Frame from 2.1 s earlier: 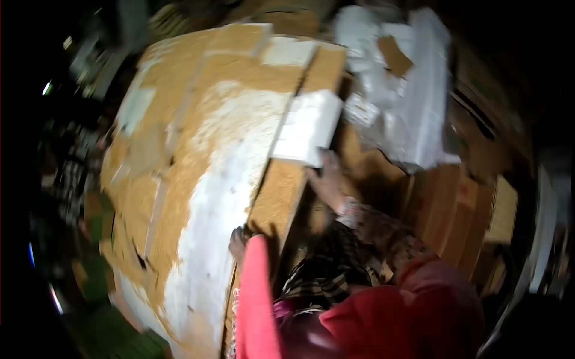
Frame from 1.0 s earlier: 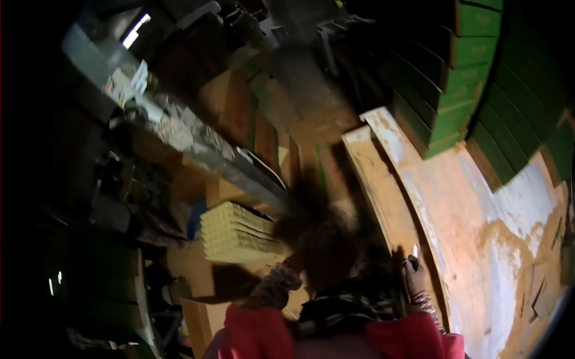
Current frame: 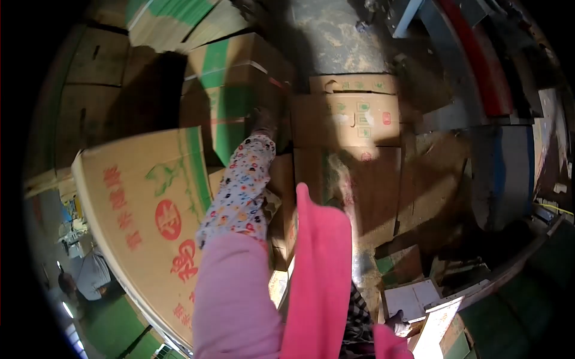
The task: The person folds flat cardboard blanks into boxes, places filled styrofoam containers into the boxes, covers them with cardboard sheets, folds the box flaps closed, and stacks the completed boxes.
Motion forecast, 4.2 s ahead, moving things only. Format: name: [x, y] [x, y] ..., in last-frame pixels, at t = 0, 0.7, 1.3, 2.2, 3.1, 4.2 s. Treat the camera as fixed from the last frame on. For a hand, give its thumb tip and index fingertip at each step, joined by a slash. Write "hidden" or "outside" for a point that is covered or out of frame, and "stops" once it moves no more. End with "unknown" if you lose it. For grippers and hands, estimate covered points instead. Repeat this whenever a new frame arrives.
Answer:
bundle of flat green-and-brown box blanks: [235, 94] [246, 89] [386, 143] hidden outside outside
left hand: [273, 126]/[267, 113] [268, 129]/[262, 125] [322, 125]/[303, 126] unknown
right hand: [404, 304]/[406, 314] [404, 311]/[405, 319] [417, 324]/[427, 324] outside outside outside

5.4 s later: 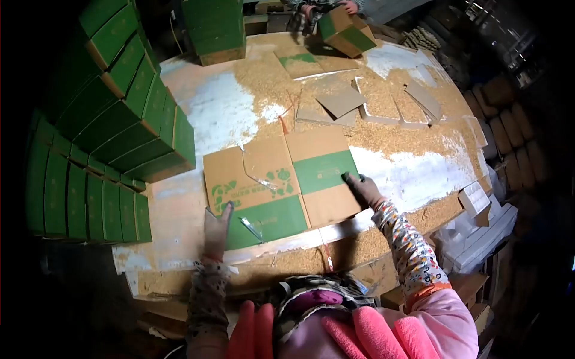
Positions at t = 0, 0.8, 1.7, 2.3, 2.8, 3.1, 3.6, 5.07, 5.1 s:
bundle of flat green-and-brown box blanks: [283, 187] [299, 178] [337, 249] [337, 249] [407, 173] [418, 180] [416, 204] stops
green-and-brown cardboard box: hidden hidden hidden hidden hidden hidden [491, 154] [481, 159] [479, 159]
left hand: [229, 209]/[213, 203] [211, 181]/[202, 192] outside [211, 326]/[218, 324] [376, 173]/[374, 176] [423, 179]/[415, 179] [480, 142]/[474, 140] [476, 147]/[471, 135] [473, 147]/[471, 134]
right hand: [350, 175]/[354, 176] [354, 144]/[351, 146] [237, 316]/[230, 310] [318, 304]/[314, 293] [451, 184]/[450, 182] [464, 186]/[461, 182] [495, 140]/[493, 137] [488, 159]/[484, 150] [487, 159]/[482, 151]

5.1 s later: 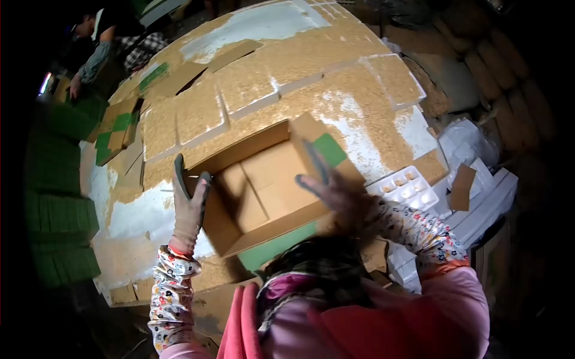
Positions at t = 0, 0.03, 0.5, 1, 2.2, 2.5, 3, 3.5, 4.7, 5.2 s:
green-and-brown cardboard box: [261, 187] [262, 184] [249, 205] [262, 160] [250, 154] [235, 198] [265, 146] [229, 172] [144, 256] [144, 256]
green-and-brown cardboard box: hidden hidden hidden hidden hidden hidden hidden hidden [266, 135] [278, 161]
husk-filled styrofoam container: [394, 81] [394, 81] [395, 75] [345, 87] [300, 160] [300, 160] hidden hidden hidden hidden
plain cardboard sheet: hidden hidden hidden hidden [129, 139] [173, 132] [269, 153] [221, 181] [142, 263] [142, 263]
left hand: [196, 185]/[180, 165] [201, 181]/[186, 160] [194, 181]/[191, 155] [188, 153]/[194, 146] [129, 150]/[127, 155] [231, 167]/[222, 148] [221, 141]/[217, 126] [200, 203]/[210, 202] [178, 150]/[182, 154] [232, 187]/[190, 176]
right hand: [308, 171]/[315, 143] [311, 169]/[314, 146] [402, 87]/[413, 94] [397, 111]/[393, 93] [295, 146]/[305, 130] [224, 119]/[224, 106] [307, 136]/[293, 117] [256, 152]/[253, 154] [341, 86]/[348, 73] [291, 129]/[278, 102]

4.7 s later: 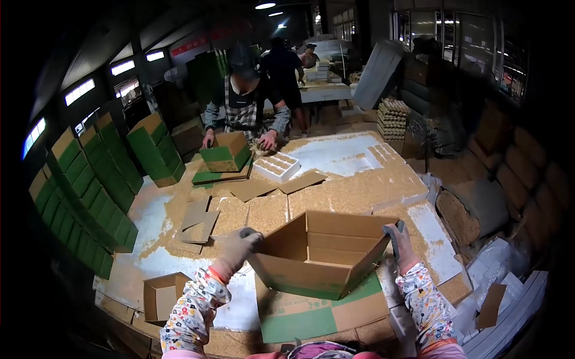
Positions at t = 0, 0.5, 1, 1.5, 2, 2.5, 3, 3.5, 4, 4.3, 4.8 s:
green-and-brown cardboard box: [322, 253] [326, 274] [319, 279] [290, 301] [283, 299] [327, 263] [329, 271] [320, 270] [320, 270] [313, 265] [302, 266]
husk-filled styrofoam container: [402, 187] [402, 187] [402, 187] [410, 185] [409, 176] [358, 229] [316, 271] [316, 271] [316, 271] hidden hidden
plain cardboard sheet: [200, 227] [200, 227] [200, 227] [200, 227] [200, 227] [200, 227] [202, 228] [220, 192] [316, 241] [315, 269] [300, 266]
left hand: [262, 241]/[263, 244] [292, 279]/[262, 261] [277, 307]/[272, 288] [272, 261]/[271, 250] [272, 261]/[270, 250] [279, 229]/[283, 230] [208, 236]/[201, 228] [220, 215]/[212, 206] [299, 274]/[293, 246] [296, 272]/[291, 253] [255, 277]/[254, 274]
right hand: [380, 225]/[387, 215] [345, 249]/[339, 230] [354, 256]/[354, 252] [407, 194]/[408, 205] [422, 181]/[414, 183] [398, 235]/[394, 218] [340, 257]/[341, 252] [259, 227]/[265, 198] [303, 269]/[301, 249] [333, 257]/[328, 234] [327, 258]/[320, 262]

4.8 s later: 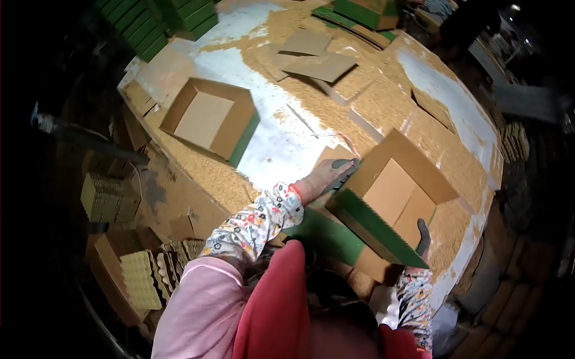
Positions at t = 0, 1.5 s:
green-and-brown cardboard box: [394, 199] [230, 125]
left hand: [346, 169]/[342, 161] [393, 147]/[396, 140]
right hand: [422, 220]/[410, 212] [483, 259]/[488, 256]

